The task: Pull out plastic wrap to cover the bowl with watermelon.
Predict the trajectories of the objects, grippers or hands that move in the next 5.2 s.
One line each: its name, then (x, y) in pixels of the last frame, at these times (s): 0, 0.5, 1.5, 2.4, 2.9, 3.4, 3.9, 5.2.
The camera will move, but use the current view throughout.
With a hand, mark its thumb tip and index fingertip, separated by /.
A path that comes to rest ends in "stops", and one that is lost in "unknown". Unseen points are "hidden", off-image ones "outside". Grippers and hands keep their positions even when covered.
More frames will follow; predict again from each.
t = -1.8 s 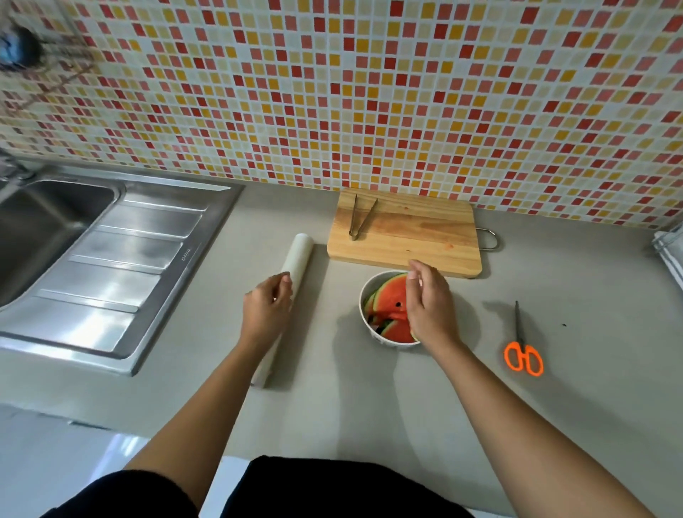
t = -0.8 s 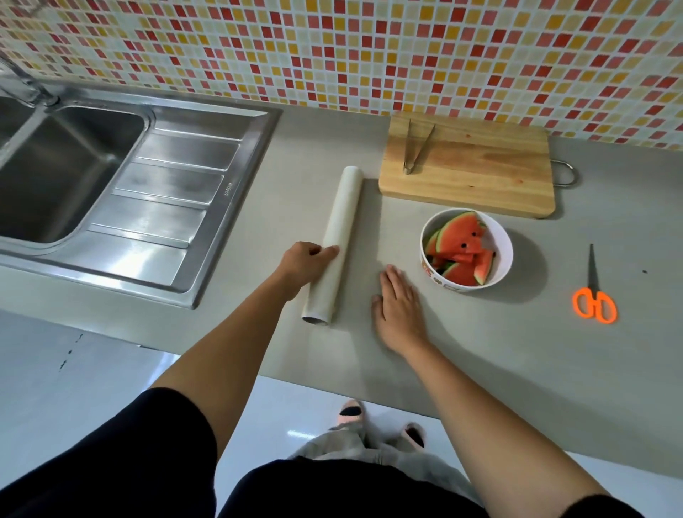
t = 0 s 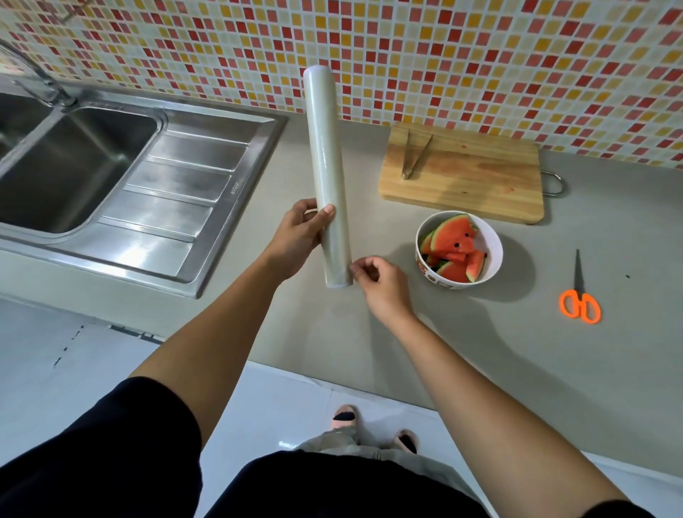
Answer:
roll of plastic wrap: (328, 176) (345, 158) (355, 155) (361, 165) (357, 163) (364, 172) (362, 188) (370, 209)
left hand: (330, 208)/(330, 207) (354, 198)/(340, 191) (353, 165)/(358, 169) (362, 175)/(363, 173) (362, 178)/(358, 167) (369, 189)/(365, 174) (367, 194)/(366, 183) (375, 216)/(372, 197)
right hand: (354, 267)/(354, 269) (374, 259)/(362, 258) (367, 256)/(371, 252) (389, 225)/(394, 227) (384, 240)/(389, 234) (391, 223)/(393, 222) (389, 183)/(394, 184) (413, 140)/(416, 132)

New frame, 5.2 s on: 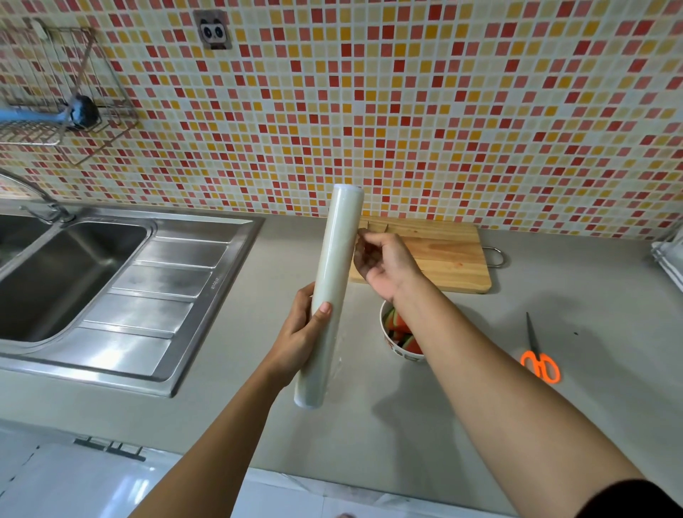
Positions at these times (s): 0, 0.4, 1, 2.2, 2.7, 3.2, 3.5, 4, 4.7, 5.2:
roll of plastic wrap: (330, 295) (325, 295) (324, 292) (300, 258) (337, 261) (383, 288) (423, 299) (423, 300) (424, 289) (383, 308)
clear sheet of plastic wrap: hidden hidden hidden hidden (362, 285) (415, 291) (458, 315) (466, 315) (461, 320) (429, 323)
left hand: (330, 302)/(329, 285) (325, 305)/(324, 287) (336, 297)/(327, 293) (307, 257)/(295, 263) (345, 260)/(320, 270) (397, 272)/(378, 287) (444, 292)/(411, 292) (447, 288)/(414, 290) (432, 276)/(419, 282) (397, 303)/(374, 293)
right hand: (358, 238)/(358, 232) (354, 223)/(356, 221) (370, 204)/(369, 201) (335, 274)/(324, 279) (382, 273)/(363, 280) (446, 292)/(428, 292) (489, 313)/(471, 310) (505, 316)/(487, 315) (505, 311)/(488, 310) (476, 323)/(462, 325)

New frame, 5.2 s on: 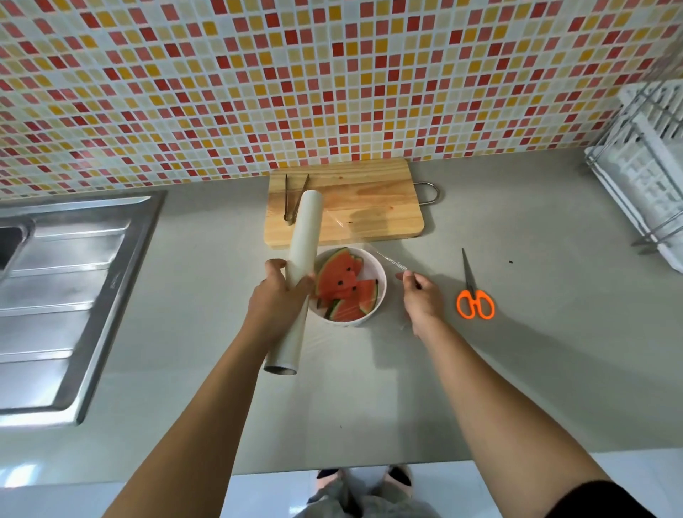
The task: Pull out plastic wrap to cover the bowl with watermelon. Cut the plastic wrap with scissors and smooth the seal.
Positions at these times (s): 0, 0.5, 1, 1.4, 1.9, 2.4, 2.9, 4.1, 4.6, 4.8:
roll of plastic wrap: (298, 280) (281, 280) (276, 280) (266, 293) (273, 297) stops
orange-handled scissors: (473, 292) (473, 292) (473, 292) (473, 292) (473, 292) (473, 292) (473, 292) (475, 291) (393, 264) (352, 287)
clear sheet of plastic wrap: (355, 283) (346, 287) (341, 288) (338, 290) stops
left hand: (310, 271)/(286, 263) (287, 275)/(276, 293) (281, 279)/(274, 296) (271, 287)/(261, 302) (273, 301)/(267, 324) (267, 310)/(269, 321) (265, 315)/(270, 335) (264, 326)/(266, 322) (263, 327)/(267, 340) (263, 328)/(266, 340)
right hand: (408, 271)/(395, 275) (403, 267)/(391, 271) (399, 263)/(390, 272) (399, 265)/(392, 273) (395, 266)/(388, 273) (395, 265)/(388, 273) (392, 274)/(391, 274) (475, 297)/(487, 298) (385, 287)/(387, 266) (341, 316)/(345, 289)

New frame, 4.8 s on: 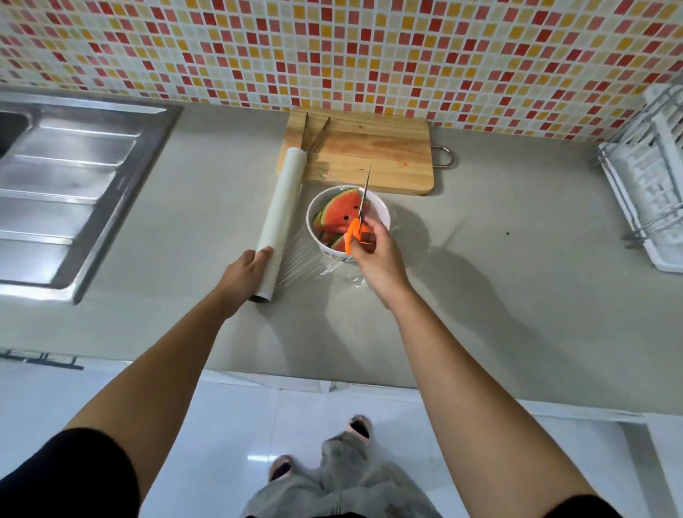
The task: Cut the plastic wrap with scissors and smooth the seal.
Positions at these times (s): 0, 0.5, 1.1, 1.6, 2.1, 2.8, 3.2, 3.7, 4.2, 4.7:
orange-handled scissors: (360, 219) (284, 306) (264, 343) (264, 324) (264, 320) (259, 308) (263, 307) (263, 302) (269, 300) (272, 291)
right hand: (345, 242)/(353, 220) (261, 322)/(280, 306) (245, 354)/(258, 345) (245, 334)/(259, 323) (247, 329)/(253, 328) (237, 312)/(251, 316) (243, 314)/(253, 316) (242, 307)/(254, 312) (250, 303)/(262, 310) (252, 295)/(266, 301)

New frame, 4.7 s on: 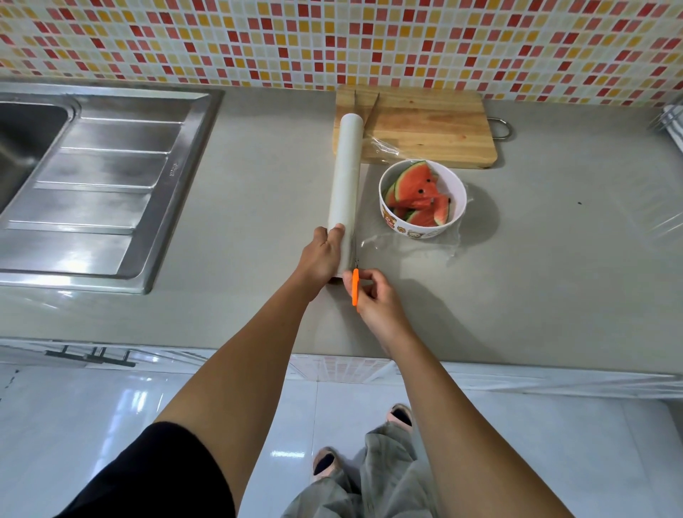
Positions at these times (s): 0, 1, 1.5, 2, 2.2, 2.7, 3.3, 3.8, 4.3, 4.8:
roll of plastic wrap: (345, 195) (343, 195) (345, 202) (344, 201) (341, 203) (335, 206) (324, 212) (313, 219) (283, 221) (266, 195)
orange-handled scissors: (356, 269) (359, 237) (360, 225) (361, 212) (361, 205) (358, 191) (356, 179) (354, 173) (351, 176) (328, 211)
left hand: (337, 223)/(338, 241) (334, 224)/(339, 241) (333, 231)/(335, 250) (332, 229)/(335, 249) (330, 231)/(334, 250) (321, 233)/(325, 253) (306, 240)/(306, 260) (287, 245)/(287, 267) (257, 248)/(260, 269) (264, 217)/(247, 224)
right hand: (341, 273)/(347, 281) (347, 240)/(349, 246) (346, 224)/(352, 233) (348, 209)/(353, 216) (348, 201)/(351, 209) (344, 187)/(349, 196) (343, 174)/(349, 187) (339, 168)/(346, 182) (332, 174)/(340, 184) (323, 217)/(333, 216)

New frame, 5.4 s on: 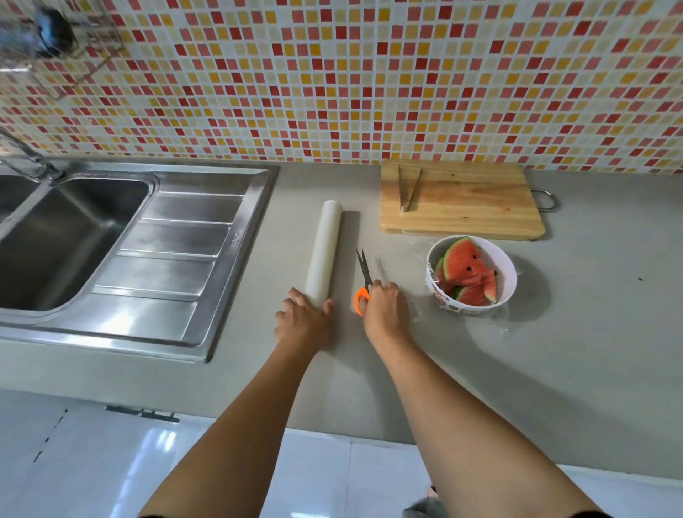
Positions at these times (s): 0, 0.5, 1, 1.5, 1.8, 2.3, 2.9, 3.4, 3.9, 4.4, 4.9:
orange-handled scissors: (368, 285) (358, 297) (354, 290) stops
clear sheet of plastic wrap: (470, 274) (470, 274) (470, 274) (470, 274) (471, 273) (469, 273) (468, 273) (468, 273) (465, 272) (461, 278) (457, 284)
left hand: (328, 299)/(291, 293) (315, 305)/(297, 300) (349, 248)/(344, 262) (411, 235)/(408, 268) (410, 234)/(435, 265) (413, 226)/(427, 242) (412, 220)/(416, 246) (417, 224)/(424, 244) (398, 226)/(408, 238) (401, 229)/(407, 245) (421, 254)/(415, 268)
right hand: (369, 293)/(376, 290) (359, 304)/(362, 303) (447, 226)/(445, 229) (519, 235)/(520, 267) (499, 222)/(487, 258) (485, 225)/(487, 233) (482, 216)/(475, 226) (488, 215)/(475, 225) (480, 212)/(465, 221) (487, 218)/(468, 223) (480, 238)/(477, 242)

